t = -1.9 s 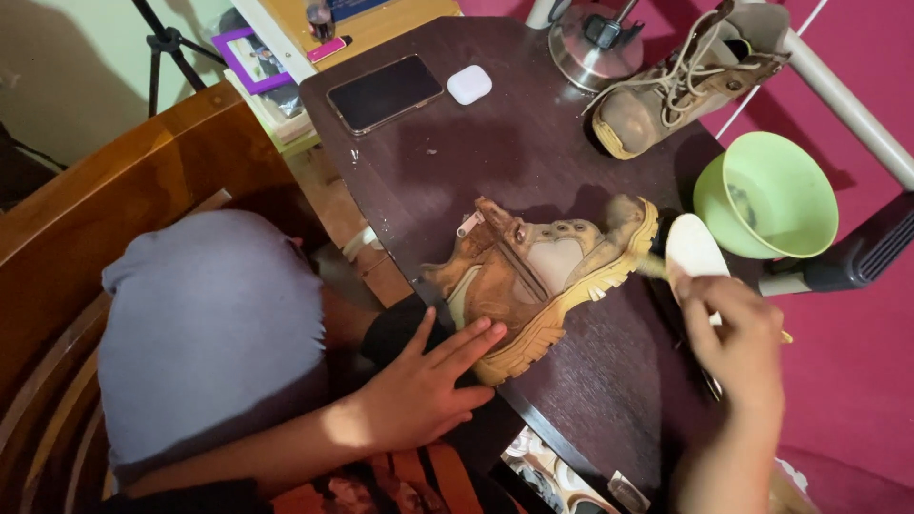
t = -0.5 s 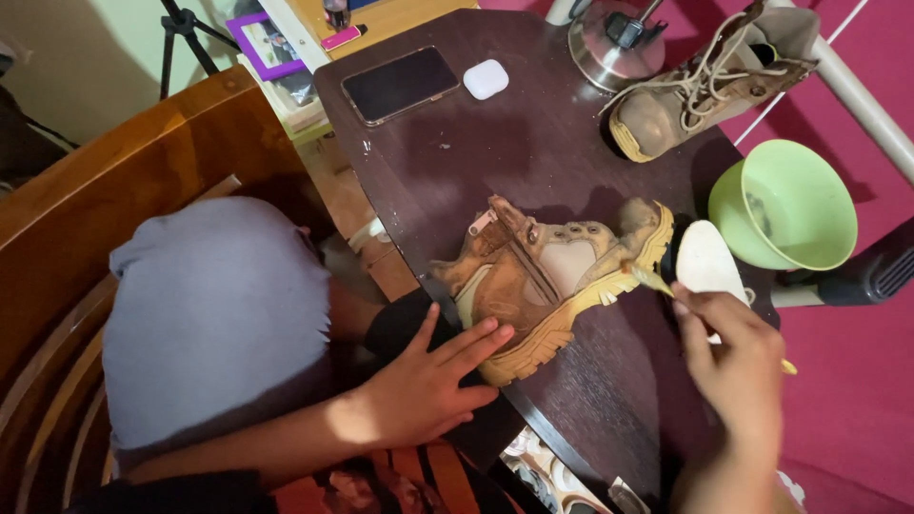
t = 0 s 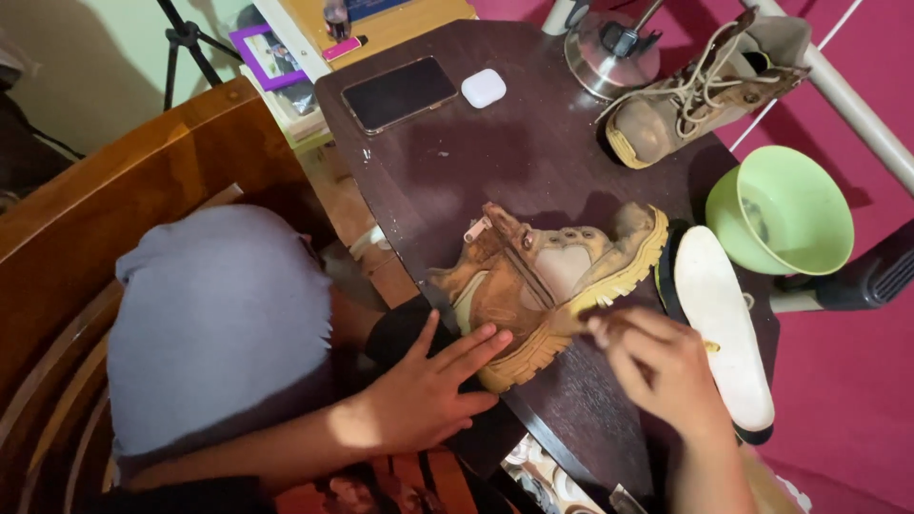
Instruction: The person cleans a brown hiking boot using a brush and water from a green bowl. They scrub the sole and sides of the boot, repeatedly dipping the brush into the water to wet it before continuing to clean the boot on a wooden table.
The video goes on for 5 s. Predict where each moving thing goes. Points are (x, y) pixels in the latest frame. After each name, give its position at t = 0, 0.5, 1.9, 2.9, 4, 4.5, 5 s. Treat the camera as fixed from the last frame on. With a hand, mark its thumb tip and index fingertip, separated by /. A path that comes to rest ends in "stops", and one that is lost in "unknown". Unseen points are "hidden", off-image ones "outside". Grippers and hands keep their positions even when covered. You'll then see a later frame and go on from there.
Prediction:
yellow toothbrush: (636, 334) (655, 339) (603, 384) (661, 362) (655, 353) (654, 367) (595, 370)
left hand: (461, 426)/(478, 404) (463, 424)/(481, 403) (472, 422)/(503, 398) (468, 422)/(489, 404) (468, 426)/(496, 401) (466, 427)/(496, 400) (467, 423)/(500, 393)
right hand: (611, 338)/(606, 341) (616, 334)/(626, 340) (553, 396)/(575, 397) (608, 367)/(631, 374) (599, 356)/(623, 371) (606, 370)/(630, 377) (562, 378)/(580, 379)

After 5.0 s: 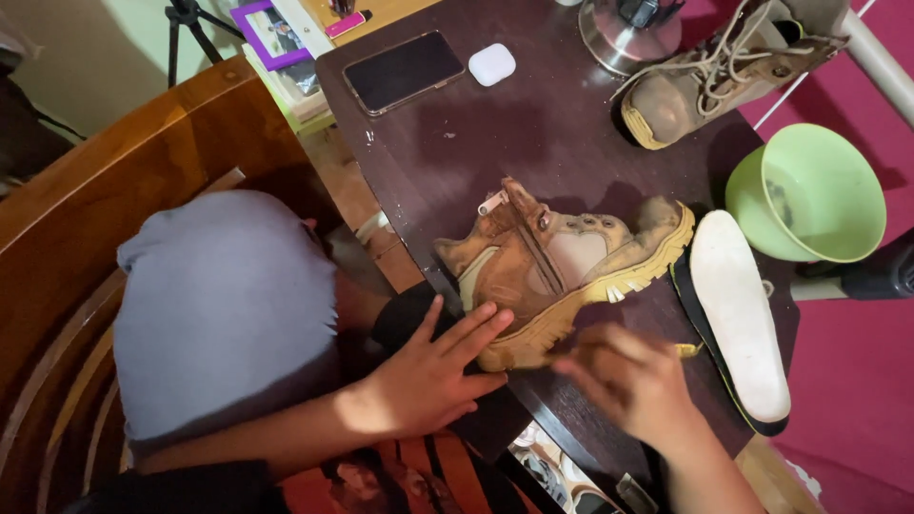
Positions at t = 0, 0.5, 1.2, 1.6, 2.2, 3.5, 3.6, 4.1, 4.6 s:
yellow toothbrush: (600, 357) (654, 339) (612, 364) (618, 345) (640, 333) (632, 345) (657, 334) (604, 355) (644, 353)
right hand: (566, 365)/(584, 366) (583, 345)/(605, 354) (567, 358)/(585, 371) (571, 359)/(601, 367) (577, 342)/(613, 353) (584, 341)/(614, 354) (605, 329)/(626, 340) (542, 357)/(592, 366) (566, 348)/(614, 374)

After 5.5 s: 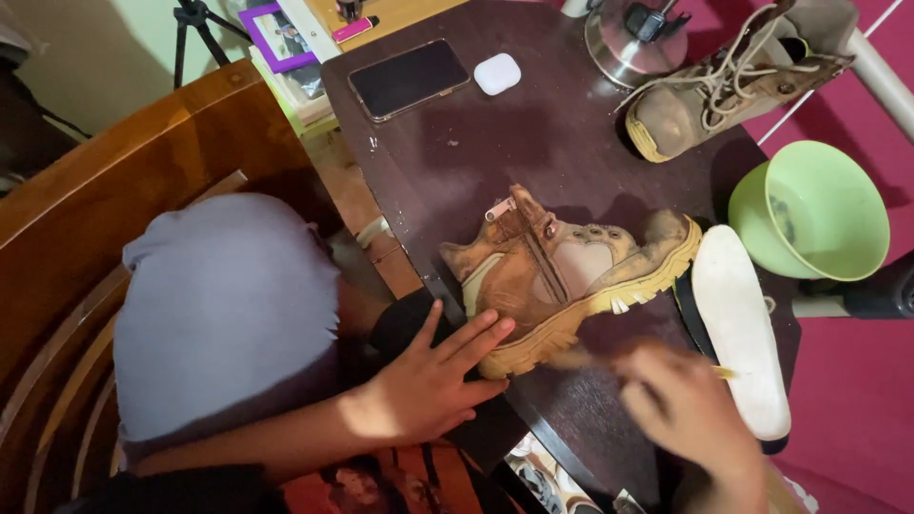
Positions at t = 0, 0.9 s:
right hand: (633, 375)/(631, 372) (616, 357)/(616, 363)

